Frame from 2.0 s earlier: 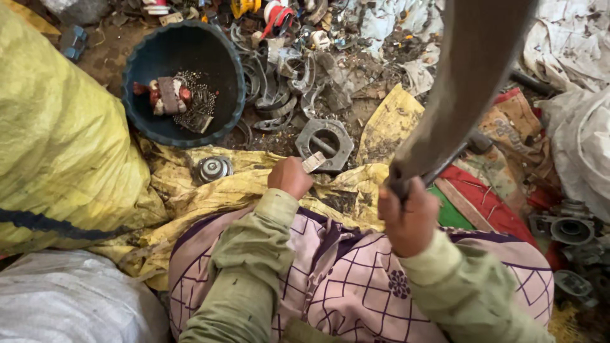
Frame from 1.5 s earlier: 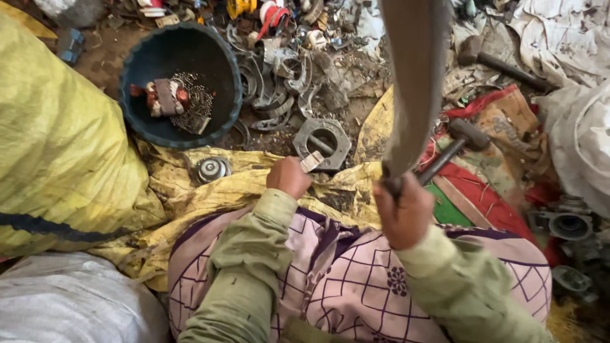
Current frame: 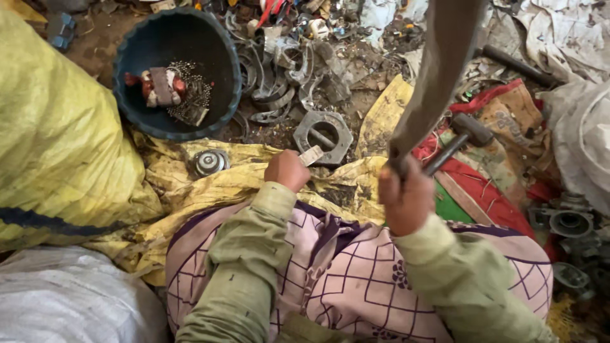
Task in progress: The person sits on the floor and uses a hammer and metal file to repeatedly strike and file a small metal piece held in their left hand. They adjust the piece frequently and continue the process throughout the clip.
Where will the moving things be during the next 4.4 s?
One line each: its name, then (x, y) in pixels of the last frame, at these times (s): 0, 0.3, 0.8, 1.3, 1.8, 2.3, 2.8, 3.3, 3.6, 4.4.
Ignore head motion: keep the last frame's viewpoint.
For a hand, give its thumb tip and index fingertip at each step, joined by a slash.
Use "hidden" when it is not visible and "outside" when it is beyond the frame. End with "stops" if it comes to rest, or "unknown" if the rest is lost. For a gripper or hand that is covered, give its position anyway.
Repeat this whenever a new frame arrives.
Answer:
long curved metal blade: (437, 81) (299, 126) (313, 111) (319, 108) (329, 103) (326, 90) (326, 107) (345, 92) (322, 133) (355, 98)
right hand: (387, 174)/(387, 176) (340, 189)/(356, 193) (350, 182)/(363, 192) (352, 176)/(362, 182) (354, 173)/(364, 176) (355, 172)/(365, 178) (355, 176)/(365, 180) (365, 170)/(371, 179) (338, 172)/(352, 182) (358, 185)/(365, 183)

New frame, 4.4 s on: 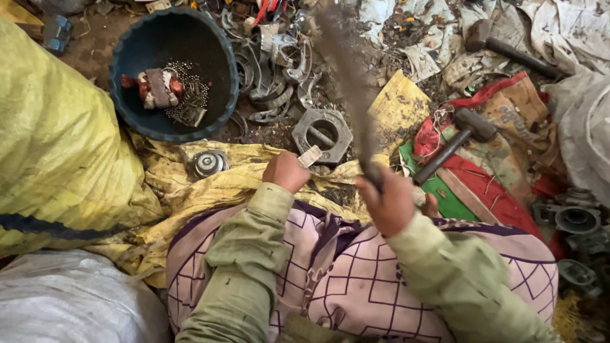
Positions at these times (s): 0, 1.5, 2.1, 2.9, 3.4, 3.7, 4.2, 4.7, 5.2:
long curved metal blade: (355, 95) (304, 129) (315, 141) (393, 96) (361, 118) (326, 94) (333, 93) (328, 121) (394, 150)
left hand: (302, 171)/(296, 169) (304, 172)/(298, 170) (303, 171)/(298, 170) (307, 170)/(300, 171) (308, 172)/(298, 172) (306, 175)/(300, 173) (310, 172)/(302, 172) (304, 172)/(298, 171) (318, 155)/(310, 145)
right hand: (359, 184)/(366, 182) (337, 175)/(352, 173) (338, 177)/(350, 181) (366, 180)/(369, 182) (353, 184)/(362, 184) (357, 179)/(363, 187) (364, 180)/(370, 182) (351, 168)/(364, 174) (375, 154)/(379, 164)

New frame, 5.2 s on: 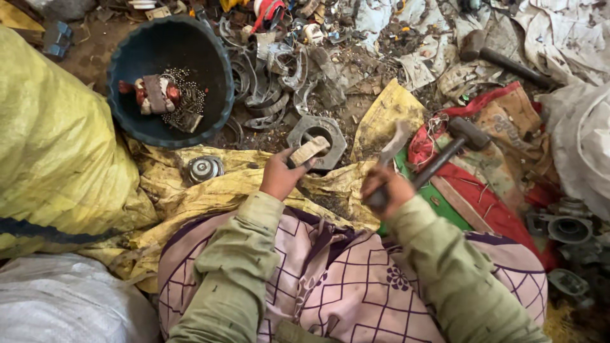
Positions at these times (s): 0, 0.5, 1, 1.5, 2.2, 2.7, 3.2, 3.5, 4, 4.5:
long curved metal blade: (389, 157) (369, 162) (370, 161) (371, 163) (368, 139) (280, 149) (286, 134) (287, 137) (289, 143) (288, 147)
small curved metal piece: (307, 152) (276, 148) (288, 141) (295, 148) (297, 158) (290, 158) (291, 161) (293, 159) (286, 162) (289, 164)
left hand: (313, 161)/(306, 151) (271, 143)/(265, 129) (296, 160)/(288, 138) (292, 153)/(294, 144) (300, 168)/(290, 164) (287, 164)/(279, 166) (285, 174)/(276, 172) (286, 168)/(279, 168) (284, 172)/(279, 171) (286, 173)/(280, 173)
right hand: (371, 161)/(374, 171) (340, 182)/(339, 187) (338, 183)/(337, 187) (337, 183)/(336, 189) (355, 165)/(352, 177) (317, 193)/(333, 192) (319, 192)/(334, 196) (324, 188)/(335, 187) stops

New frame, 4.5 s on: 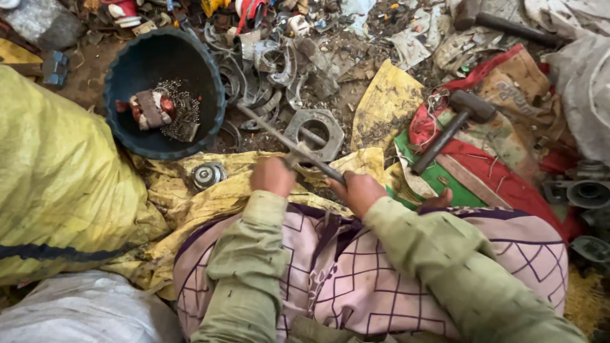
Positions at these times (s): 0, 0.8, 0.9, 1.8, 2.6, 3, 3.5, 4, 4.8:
long curved metal blade: (289, 144) (332, 81) (292, 133) (287, 113) (310, 94) (292, 111) (285, 120) (279, 132) (274, 141)
right hand: (326, 178)/(344, 181) (351, 170)/(359, 172) (330, 173)/(339, 177) (337, 178)/(349, 173) (344, 172)/(360, 176) (332, 171)/(348, 175) (332, 174)/(351, 177) (331, 181)/(349, 180) (325, 180)/(346, 181)

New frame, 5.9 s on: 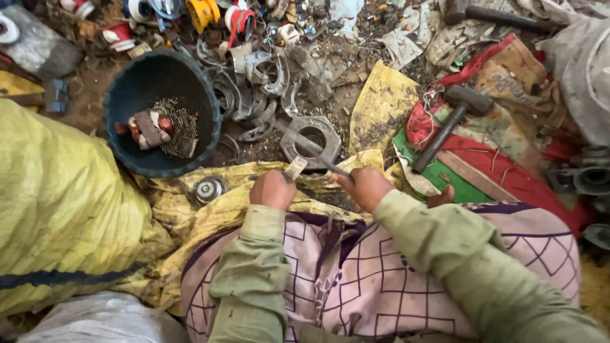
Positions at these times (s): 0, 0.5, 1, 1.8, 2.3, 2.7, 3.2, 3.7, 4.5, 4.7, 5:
long curved metal blade: (307, 146) (291, 154) (296, 105) (279, 156) (279, 149) (280, 154) (282, 143) (266, 122) (308, 144) (289, 112) (270, 149)
right hand: (330, 177)/(351, 184) (328, 181)/(351, 187) (354, 175)/(362, 181) (318, 184)/(339, 185) (321, 178)/(342, 183) (320, 182)/(342, 183) (325, 176)/(348, 181) (329, 182)/(345, 187) (330, 175)/(353, 187) (336, 184)/(349, 191) (326, 186)/(343, 196)

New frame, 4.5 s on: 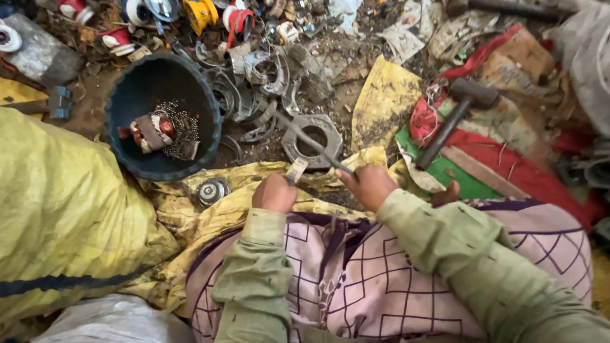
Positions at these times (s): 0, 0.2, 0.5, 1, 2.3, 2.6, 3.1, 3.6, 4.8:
long curved metal blade: (310, 143) (290, 112) (272, 149) (366, 112) (352, 131) (341, 124) (301, 155) (300, 149) (301, 91)
small curved metal piece: (295, 171) (295, 168) (292, 173) (283, 162) (288, 167) (297, 165) (300, 163) (294, 169) (300, 165)
left hand: (292, 188)/(284, 191) (291, 186)/(284, 189) (293, 187)/(289, 189) (295, 165)/(285, 152) (292, 170)/(283, 160) (297, 174)/(287, 174) (297, 178)/(288, 178) (292, 177)/(289, 176) (295, 179)/(288, 182)
right hand: (333, 173)/(356, 185) (339, 182)/(353, 189) (329, 185)/(347, 194) (365, 148)/(366, 171) (345, 165)/(354, 179) (340, 165)/(349, 184) (337, 182)/(351, 178) (331, 183)/(349, 187) (343, 170)/(354, 174)

